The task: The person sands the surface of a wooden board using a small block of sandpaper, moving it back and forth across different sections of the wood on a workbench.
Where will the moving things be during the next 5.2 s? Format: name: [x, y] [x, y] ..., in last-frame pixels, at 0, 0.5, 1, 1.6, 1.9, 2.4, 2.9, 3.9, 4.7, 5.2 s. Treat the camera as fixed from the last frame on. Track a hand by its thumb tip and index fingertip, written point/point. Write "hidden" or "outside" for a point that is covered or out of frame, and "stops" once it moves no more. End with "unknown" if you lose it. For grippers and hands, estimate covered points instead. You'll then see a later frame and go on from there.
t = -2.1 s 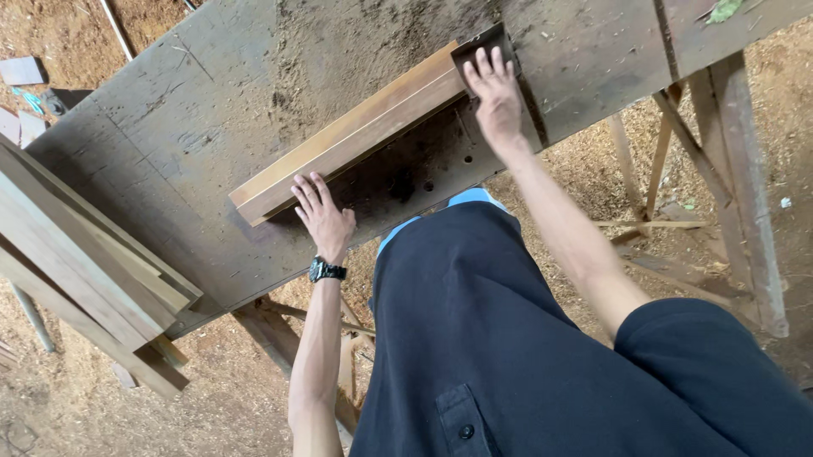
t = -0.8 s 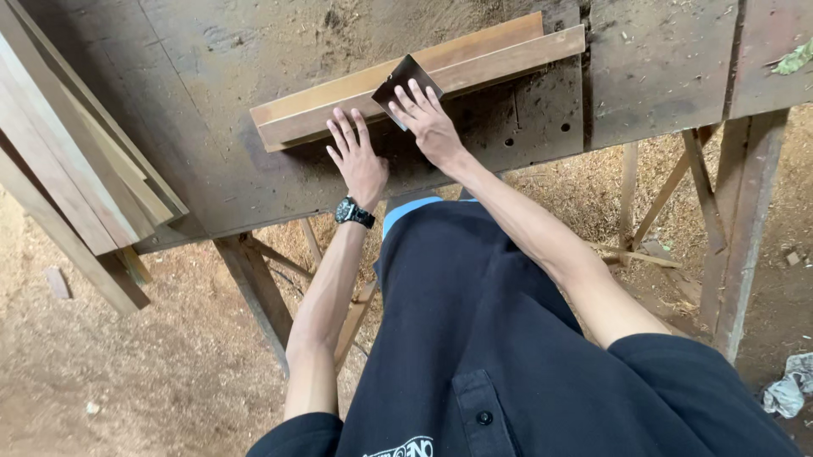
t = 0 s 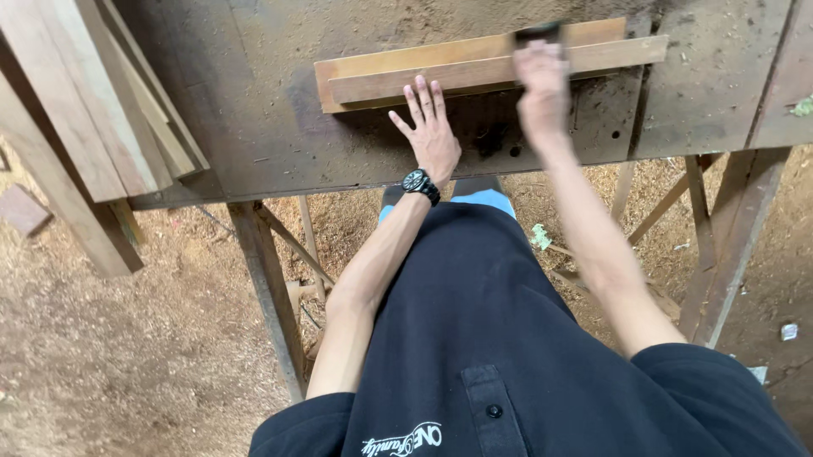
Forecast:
dark sandpaper piece: [539, 42] [390, 52] [474, 43] [484, 50] [413, 72] [573, 64] [638, 131] [606, 165] [589, 227] [595, 269]
narrow wooden strip: [499, 70] [441, 79] [365, 90] [351, 87] [426, 92] [526, 88] [573, 99] [532, 117] [498, 115] outside
left hand: [441, 133]/[431, 80] [432, 153]/[420, 113] [382, 143]/[366, 107] [356, 153]/[337, 117] [364, 150]/[346, 109] [370, 152]/[367, 145] [402, 139]/[396, 100] [430, 127]/[440, 97] [468, 108]/[491, 84] [739, 105]/[769, 54]
right hand: [540, 80]/[517, 58] [416, 77]/[389, 63] [475, 74]/[451, 48] [482, 82]/[460, 57] [419, 111]/[396, 83] [562, 104]/[549, 72] [634, 152]/[642, 138] [632, 158]/[622, 140] [610, 217]/[605, 198] [620, 252]/[613, 236]

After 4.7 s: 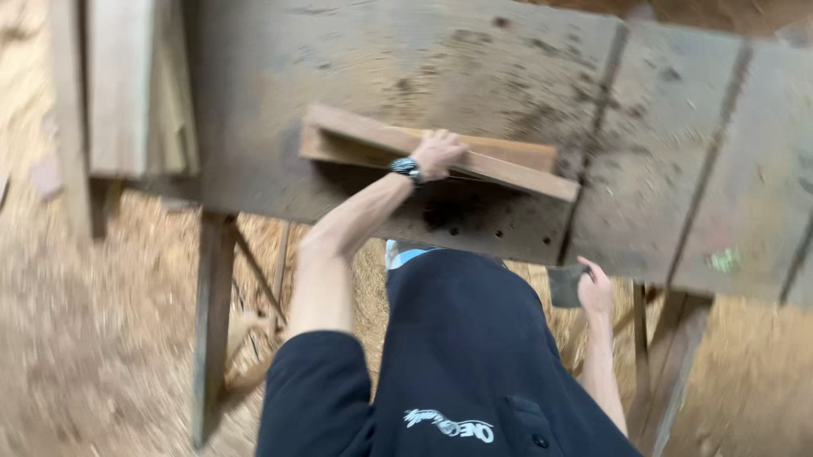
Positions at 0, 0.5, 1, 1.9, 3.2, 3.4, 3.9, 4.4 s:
dark sandpaper piece: [567, 284] [579, 331] [581, 391] [593, 384] [545, 188] [627, 226] [685, 250] [684, 262]
narrow wooden strip: [441, 154] [714, 134] [695, 128] [652, 155] stops
wide orange-brown plank: [426, 150] [426, 150] [426, 150] [426, 150] [478, 180] [579, 170] [709, 156] [716, 148]
left hand: [445, 172]/[463, 152] [664, 155]/[677, 113] [694, 110]/[671, 98] [568, 146]/[558, 112] [384, 195]/[413, 143] [482, 129]/[544, 99] [707, 58]/[745, 84] [681, 104]/[737, 107]
right hand: [586, 274]/[579, 255] [603, 313]/[595, 297] [613, 372]/[584, 371] [614, 356]/[589, 368] [540, 215]/[556, 166] [602, 242]/[652, 204] [653, 245]/[720, 248] [664, 251]/[712, 253]

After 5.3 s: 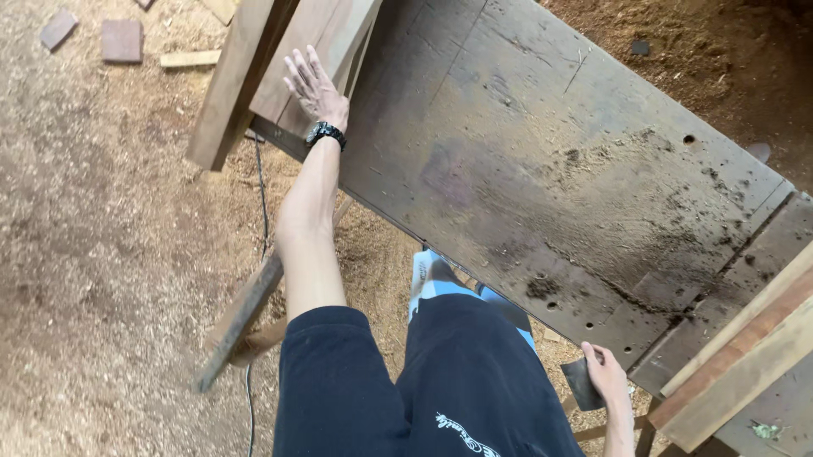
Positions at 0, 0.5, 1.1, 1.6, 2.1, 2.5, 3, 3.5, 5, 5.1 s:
dark sandpaper piece: [583, 383] [596, 373] [601, 335] [387, 87] [357, 68] [528, 171] [591, 261] [581, 269] [589, 241] [604, 247]
wide pinkish board with a crack: [320, 38] [289, 58] [293, 36] [263, 6] outside [593, 69] [748, 217] [766, 242] [691, 260] [682, 258]
left hand: [333, 100]/[307, 45] [318, 119]/[297, 67] [328, 112]/[295, 69] [337, 124]/[302, 79] [343, 124]/[320, 85] [470, 200]/[484, 157] [536, 217]/[583, 211] [518, 233]/[564, 219] [498, 250]/[505, 218] [496, 248]/[500, 217]
right hand: [581, 337]/[590, 340] [590, 323]/[603, 327] [594, 287]/[604, 292] [362, 54]/[393, 76] [346, 37]/[359, 48] [537, 135]/[533, 146] [620, 242]/[607, 247] [609, 246]/[592, 254] [579, 258]/[585, 237] [589, 265]/[594, 243]

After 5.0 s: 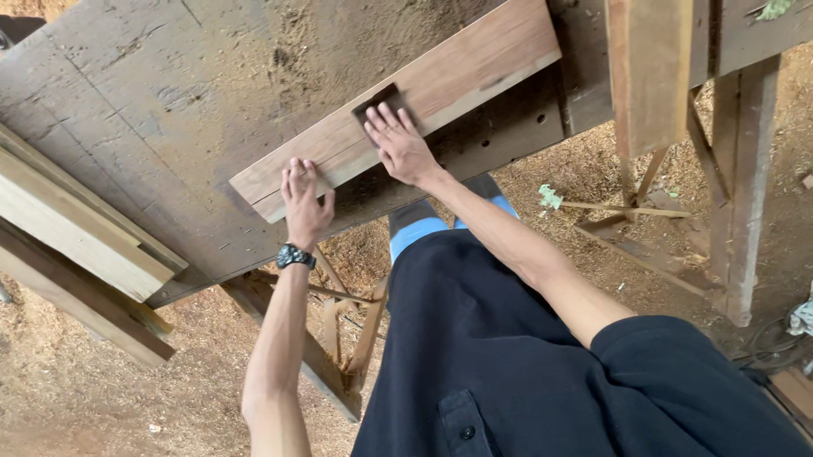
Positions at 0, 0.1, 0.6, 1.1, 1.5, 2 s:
dark sandpaper piece: [382, 112] [398, 105] [421, 113] [434, 74] [504, 22] [521, 11]
wide pinkish board with a crack: [406, 108] [401, 110] [400, 110] [397, 113] [398, 110] [386, 114]
left hand: [331, 191]/[305, 160] [328, 191]/[303, 161] [333, 194]/[302, 160] [337, 192]/[301, 159] [379, 160]/[358, 129] [409, 145]/[398, 108]
right hand: [389, 137]/[375, 113] [402, 137]/[386, 113] [412, 143]/[413, 109] [420, 108]/[424, 78] [485, 42]/[494, 14] [497, 35]/outside

